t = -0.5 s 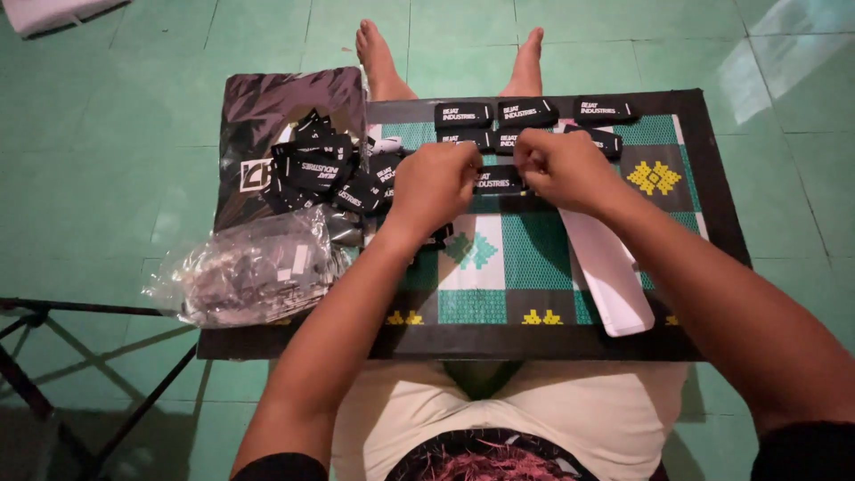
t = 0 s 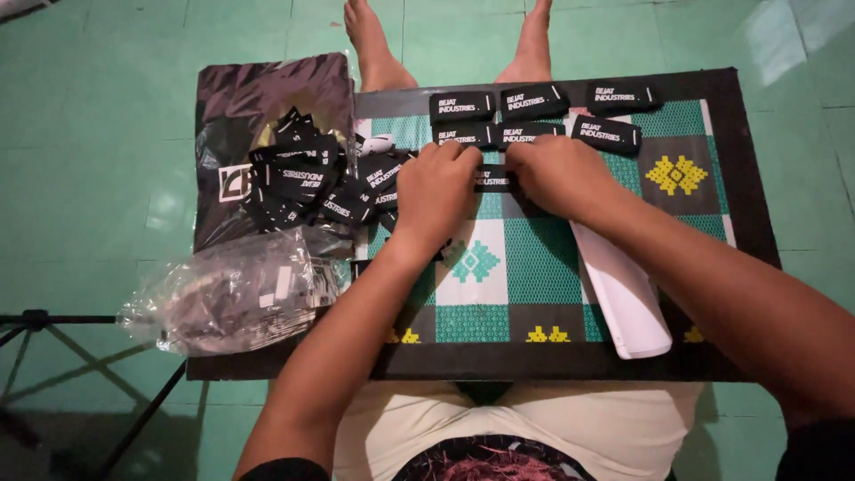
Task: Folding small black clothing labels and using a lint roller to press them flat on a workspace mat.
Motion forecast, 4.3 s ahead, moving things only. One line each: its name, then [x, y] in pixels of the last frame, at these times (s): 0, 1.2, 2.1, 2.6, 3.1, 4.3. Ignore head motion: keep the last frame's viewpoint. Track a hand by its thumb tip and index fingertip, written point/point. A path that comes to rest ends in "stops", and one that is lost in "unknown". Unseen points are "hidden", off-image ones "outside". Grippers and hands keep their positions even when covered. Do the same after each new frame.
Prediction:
black clothing label with white text: [363, 270] [363, 270] [363, 270] [363, 270] [363, 270] [405, 278]
left hand: [469, 170]/[469, 169] [473, 193]/[470, 182] [493, 193]/[500, 185] [480, 203]/[481, 189] [475, 193]/[471, 181] [422, 293]/[422, 268]
right hand: [523, 170]/[510, 160] [536, 188]/[527, 173] [537, 186]/[543, 169] [534, 191]/[548, 181] [530, 187]/[533, 175] [445, 268]/[435, 255]

